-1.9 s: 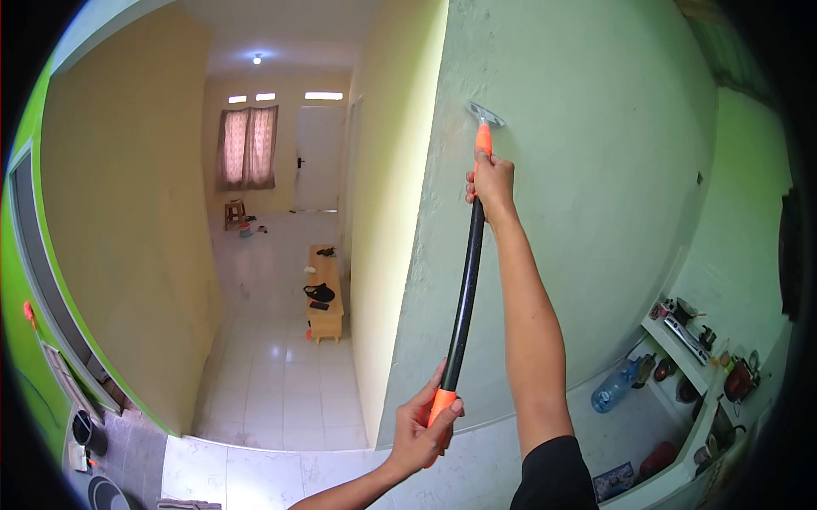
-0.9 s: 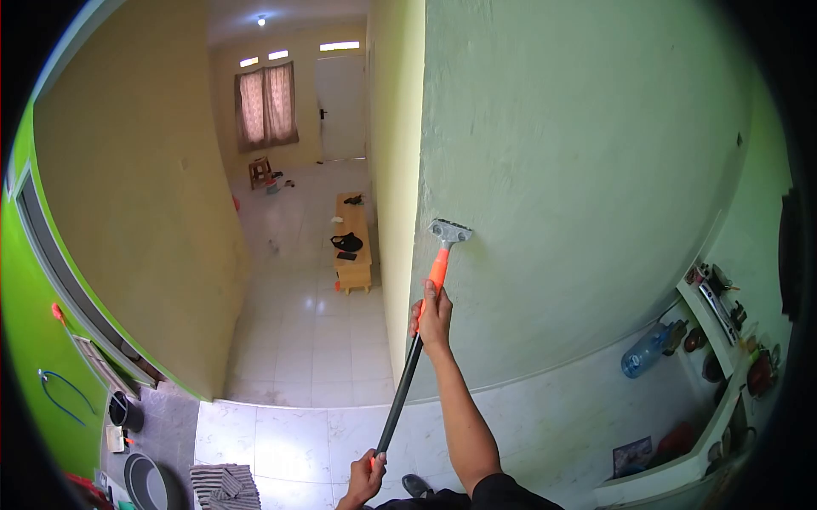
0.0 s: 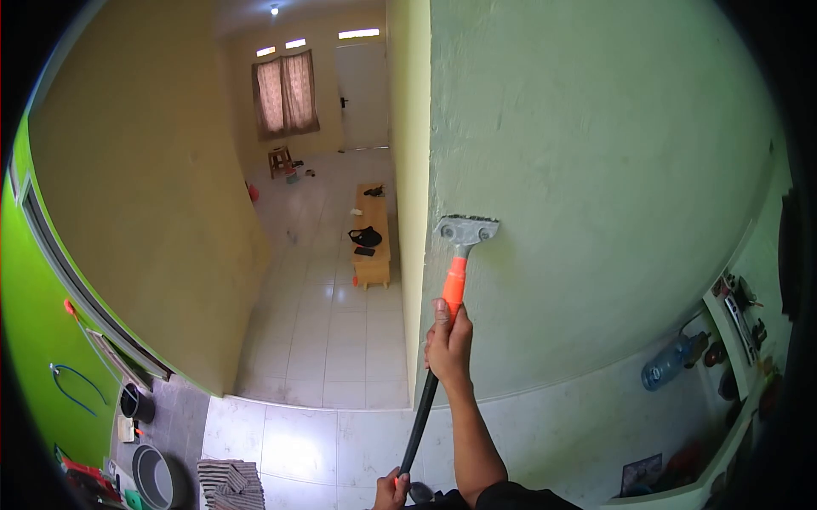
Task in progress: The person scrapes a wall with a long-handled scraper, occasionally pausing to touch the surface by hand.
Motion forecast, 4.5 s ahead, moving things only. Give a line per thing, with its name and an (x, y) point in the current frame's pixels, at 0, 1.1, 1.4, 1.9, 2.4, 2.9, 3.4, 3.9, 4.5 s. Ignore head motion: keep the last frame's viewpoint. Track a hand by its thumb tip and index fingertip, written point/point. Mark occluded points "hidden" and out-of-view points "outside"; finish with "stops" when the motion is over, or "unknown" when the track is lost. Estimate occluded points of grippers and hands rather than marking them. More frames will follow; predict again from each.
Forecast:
orange and black long-handled scraper: (438, 357) (456, 336) (441, 366) (526, 422) (512, 497) outside outside (495, 509) (636, 420)
left hand: (403, 470)/(408, 478) (404, 464)/(400, 475) (403, 491)/(407, 502) (345, 499)/(350, 499) outside outside outside outside/(500, 505) (631, 404)/(623, 405)
right hand: (442, 298)/(436, 308) (478, 261)/(458, 269) (424, 419)/(414, 407) (494, 466)/(484, 458) (493, 507)/(493, 506) outside outside outside (639, 506)/(638, 467)

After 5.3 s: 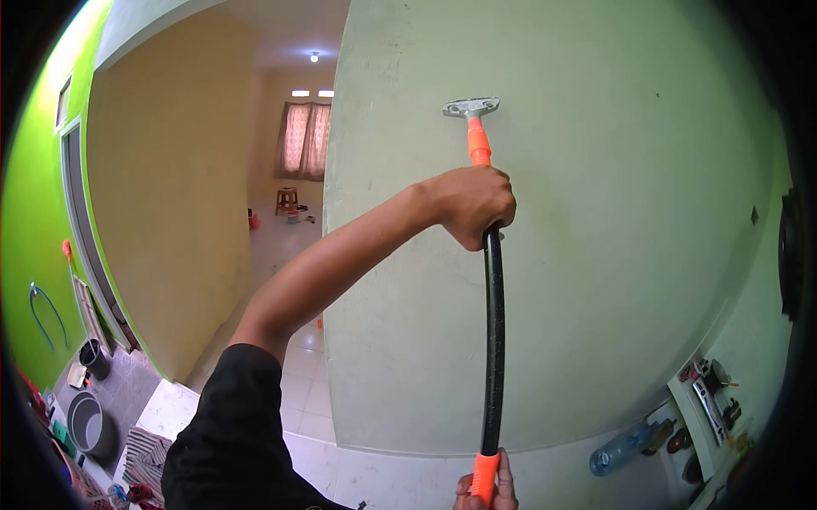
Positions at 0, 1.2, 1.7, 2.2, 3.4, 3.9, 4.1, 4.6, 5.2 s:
orange and black long-handled scraper: (494, 293) (516, 219) (531, 209) (541, 174) (586, 271) (617, 330) (629, 325) (630, 319) (637, 273)
left hand: (483, 232)/(470, 220) (489, 145)/(480, 132) (491, 118)/(488, 109) (493, 100)/(491, 93) (567, 210)/(564, 203) (597, 252)/(593, 252) (602, 251)/(600, 252) (616, 247)/(611, 245) (620, 203)/(618, 199)
right hand: (469, 498)/(499, 452) (530, 399)/(545, 359) (549, 386)/(564, 340) (569, 350)/(577, 305) (584, 437)/(584, 402) (615, 461)/(622, 427) (628, 451)/(633, 419) (636, 449)/(624, 412) (643, 395)/(631, 370)

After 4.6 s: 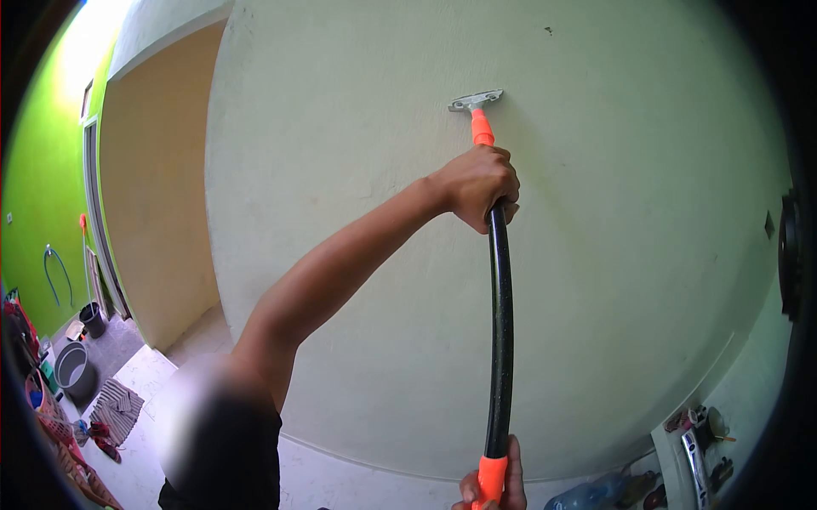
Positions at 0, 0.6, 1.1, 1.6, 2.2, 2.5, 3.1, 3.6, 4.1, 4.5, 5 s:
orange and black long-handled scraper: (502, 291) (522, 232) (527, 226) (512, 255) (527, 227) (529, 183) (516, 188) (474, 264) (433, 278) (380, 383) (367, 403)
left hand: (503, 206)/(483, 198) (514, 158)/(501, 148) (514, 152)/(500, 142) (510, 182)/(493, 172) (511, 149)/(495, 139) (504, 99)/(486, 88) (490, 99)/(479, 91) (477, 190)/(460, 185) (425, 227)/(420, 225) (378, 351)/(369, 354) (376, 370)/(364, 381)
right hand: (490, 502)/(503, 441) (525, 419)/(527, 381) (532, 410)/(533, 372) (519, 436)/(519, 400) (541, 413)/(541, 367) (557, 336)/(550, 292) (535, 333)/(533, 293) (485, 419)/(496, 384) (451, 419)/(458, 390) (430, 505)/(430, 486) outside/(425, 500)

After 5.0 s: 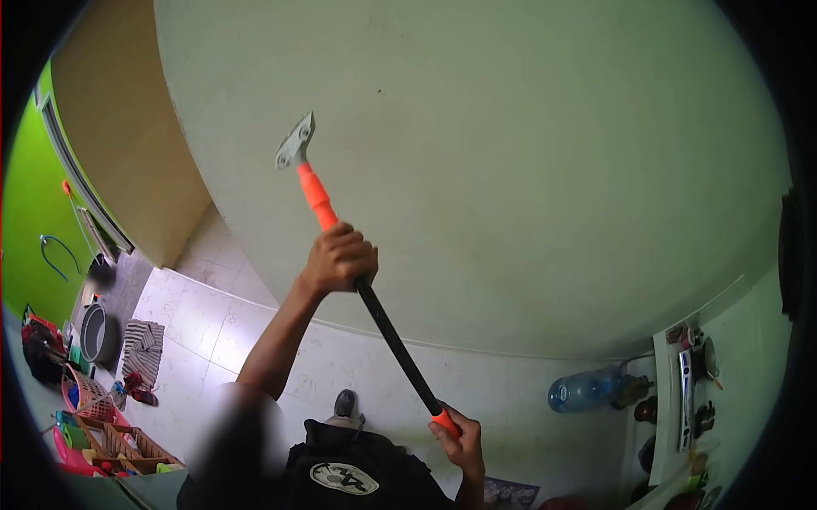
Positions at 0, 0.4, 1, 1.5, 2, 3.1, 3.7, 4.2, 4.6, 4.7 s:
orange and black long-handled scraper: (366, 293) (380, 392) (383, 422) (406, 437) (426, 401) (438, 405) (350, 436) (376, 437) (378, 425) (377, 421)
left hand: (372, 252)/(358, 268) (366, 364)/(360, 370) (367, 395)/(360, 403) (385, 413)/(380, 422) (413, 395)/(411, 393) (425, 407)/(425, 404) (361, 435)/(357, 437) (380, 451)/(375, 454) (386, 407)/(378, 410) (382, 396)/(374, 399)
right hand: (432, 424)/(438, 404) (453, 461)/(465, 438) (464, 479)/(477, 452) (484, 484)/(496, 454) (505, 446)/(510, 424) (512, 412)/(515, 412) (393, 482)/(401, 487) (377, 480)/(377, 480) (368, 457)/(370, 444) (366, 453)/(370, 437)

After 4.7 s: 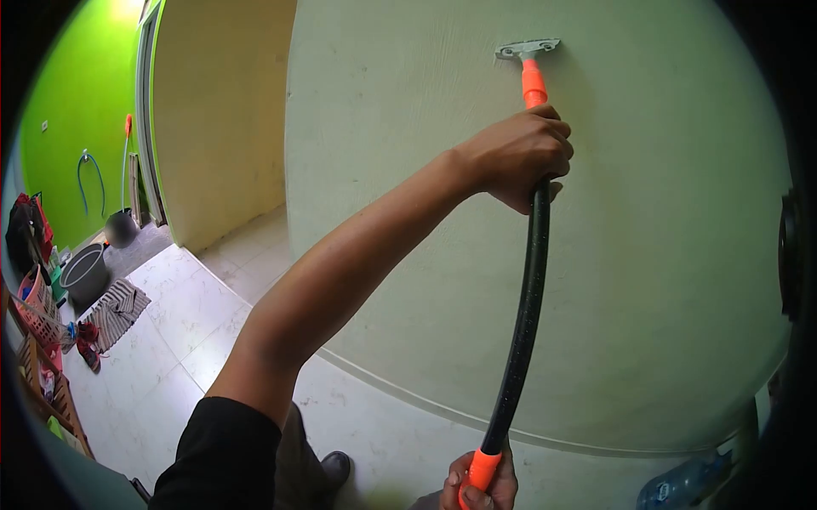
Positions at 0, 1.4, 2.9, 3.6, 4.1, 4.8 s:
orange and black long-handled scraper: (535, 268) (468, 136) (471, 117) (475, 97) (473, 98) (469, 87)
left hand: (537, 166)/(521, 155) (491, 93)/(468, 81) (492, 76)/(472, 68) (489, 64)/(475, 57) (490, 63)/(473, 54) (486, 54)/(469, 44)
right hand: (467, 475)/(482, 419) (395, 347)/(459, 303) (440, 277)/(471, 257) (455, 234)/(476, 224) (451, 227)/(475, 218) (442, 217)/(468, 207)

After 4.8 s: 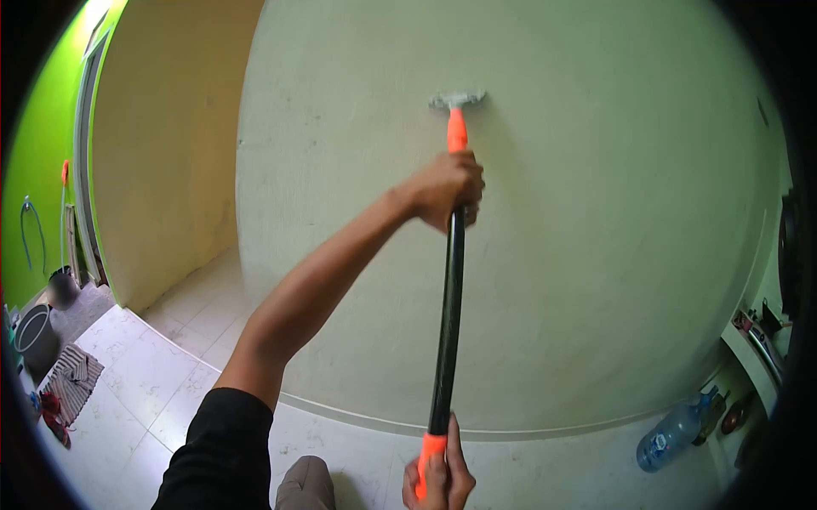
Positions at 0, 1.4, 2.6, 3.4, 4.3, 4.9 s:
orange and black long-handled scraper: (453, 291) (472, 247) (434, 322) (434, 320) (432, 328) (424, 301)
left hand: (467, 208)/(451, 199) (468, 164)/(459, 157) (432, 253)/(421, 251) (433, 268)/(424, 266) (431, 274)/(420, 272) (426, 244)/(417, 242)
right hand: (437, 461)/(450, 422) (469, 405)/(475, 367) (442, 485)/(454, 450) (443, 477)/(456, 446) (441, 488)/(452, 456) (427, 468)/(439, 436)

